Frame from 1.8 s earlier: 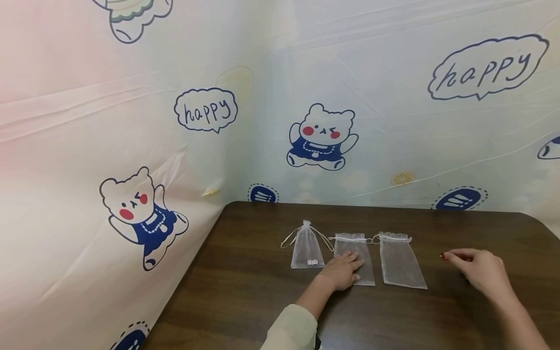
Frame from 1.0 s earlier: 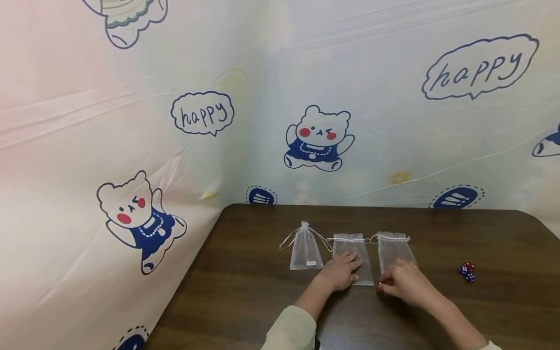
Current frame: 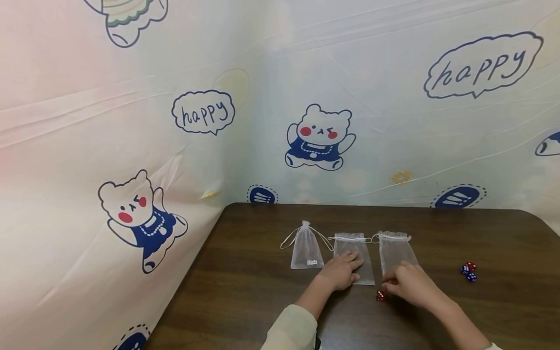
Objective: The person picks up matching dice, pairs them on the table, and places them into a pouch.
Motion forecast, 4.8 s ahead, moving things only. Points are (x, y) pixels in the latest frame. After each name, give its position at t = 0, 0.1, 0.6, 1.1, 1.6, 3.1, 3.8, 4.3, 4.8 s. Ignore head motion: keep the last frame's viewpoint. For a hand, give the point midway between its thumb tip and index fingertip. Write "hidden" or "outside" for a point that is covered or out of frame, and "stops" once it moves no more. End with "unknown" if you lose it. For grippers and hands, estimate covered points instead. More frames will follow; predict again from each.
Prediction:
red die: (472, 266) (472, 266) (472, 266) (472, 266) (471, 267) (460, 258) (411, 271) (395, 287) (390, 292)
right hand: (375, 287) (381, 279) (429, 249) (470, 249) (468, 263) (455, 257) (404, 274) (387, 289) (381, 296)

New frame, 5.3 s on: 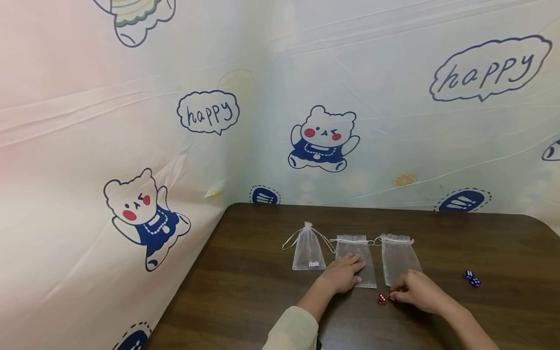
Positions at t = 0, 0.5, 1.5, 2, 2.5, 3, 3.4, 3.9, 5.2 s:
sheer white drawstring pouch: (355, 260) (356, 259) (362, 248) (366, 253) (377, 267) (378, 271) (384, 268) (389, 263) (373, 267)
left hand: (356, 272) (356, 271) (352, 254) (363, 259) (376, 276) (378, 282) (378, 283) (357, 257) (353, 257)
right hand: (382, 297) (386, 289) (391, 285) (387, 274) (386, 268) (383, 267) (395, 254) (402, 252) (390, 262)

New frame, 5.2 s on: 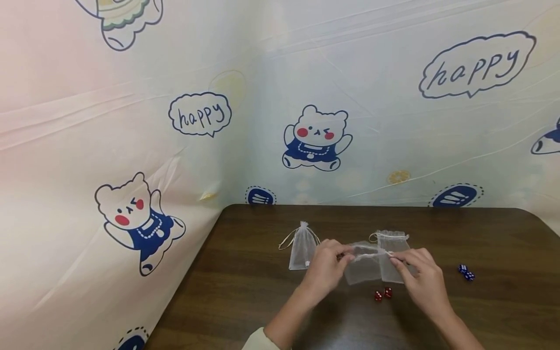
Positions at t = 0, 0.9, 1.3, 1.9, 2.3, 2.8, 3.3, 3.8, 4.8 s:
red die: (388, 293) (387, 292) (387, 291) (390, 278) (395, 258) (401, 241) (394, 235) (375, 241) hidden
sheer white drawstring pouch: (367, 264) (352, 252) (353, 253) (353, 254) (353, 254) (355, 256) (358, 259) (359, 261) (351, 263)
left hand: (347, 255) (337, 246) (338, 247) (338, 248) (339, 249) (340, 251) (343, 254) (345, 255) (342, 252)
right hand: (384, 259) (377, 284) (379, 294) (380, 281) (386, 260) (396, 244) (389, 236) (372, 242) (368, 247)

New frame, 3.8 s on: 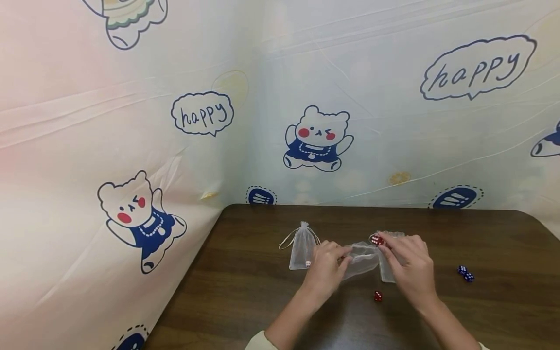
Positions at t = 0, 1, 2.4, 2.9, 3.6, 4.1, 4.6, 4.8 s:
red die: (378, 297) (378, 297) (377, 296) (378, 295) (380, 268) (385, 250) (390, 243) (390, 242)
red die: (376, 240) hidden (342, 277) (338, 279) (340, 278) stops
right hand: (373, 242) (368, 247) (369, 293) (370, 301) (373, 270) (379, 252) (384, 244) (386, 244)

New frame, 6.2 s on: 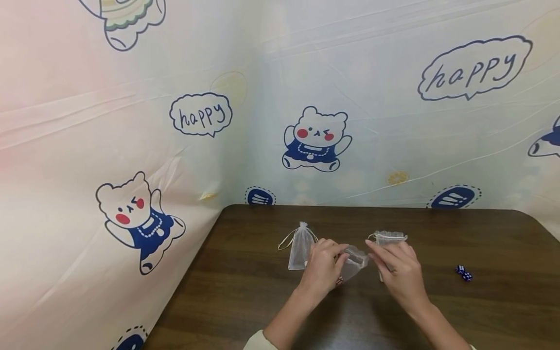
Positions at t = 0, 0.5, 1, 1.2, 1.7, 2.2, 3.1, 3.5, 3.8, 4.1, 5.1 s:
red die: (356, 267) (345, 278) (347, 277) (345, 277) (351, 278) (364, 276) (381, 277) (373, 273) (371, 274) (366, 273) (365, 269)
red die: (339, 281) (342, 281) (343, 279) (341, 280) (348, 282) (360, 280) (379, 282) (373, 277) (368, 278) (364, 277) (363, 274)
sheer white drawstring pouch: (351, 263) (351, 263) (352, 262) (352, 261) (355, 266) (356, 268) (366, 270) (363, 267) (360, 264) stops
left hand: (342, 252) (342, 251) (341, 250) (342, 249) (345, 251) (345, 254) (338, 262) (330, 254) (326, 251) (323, 249) (306, 245)
right hand: (361, 249) (363, 249) (365, 251) (363, 252) (364, 261) (377, 253) (400, 244) (409, 241) (410, 241) (412, 241) (408, 246)

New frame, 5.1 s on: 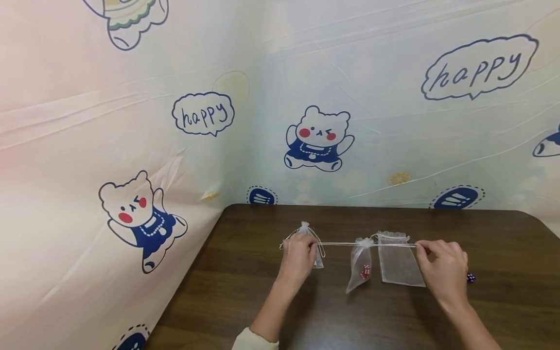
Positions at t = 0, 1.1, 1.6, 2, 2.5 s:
red die: (367, 269) (351, 269) (351, 269) (351, 269) hidden
sheer white drawstring pouch: (361, 264) (349, 255) stops
left hand: (308, 245) (311, 241) (320, 261) (326, 263) (350, 261)
right hand: (411, 247) (378, 251) (366, 265) (371, 258) (383, 249)

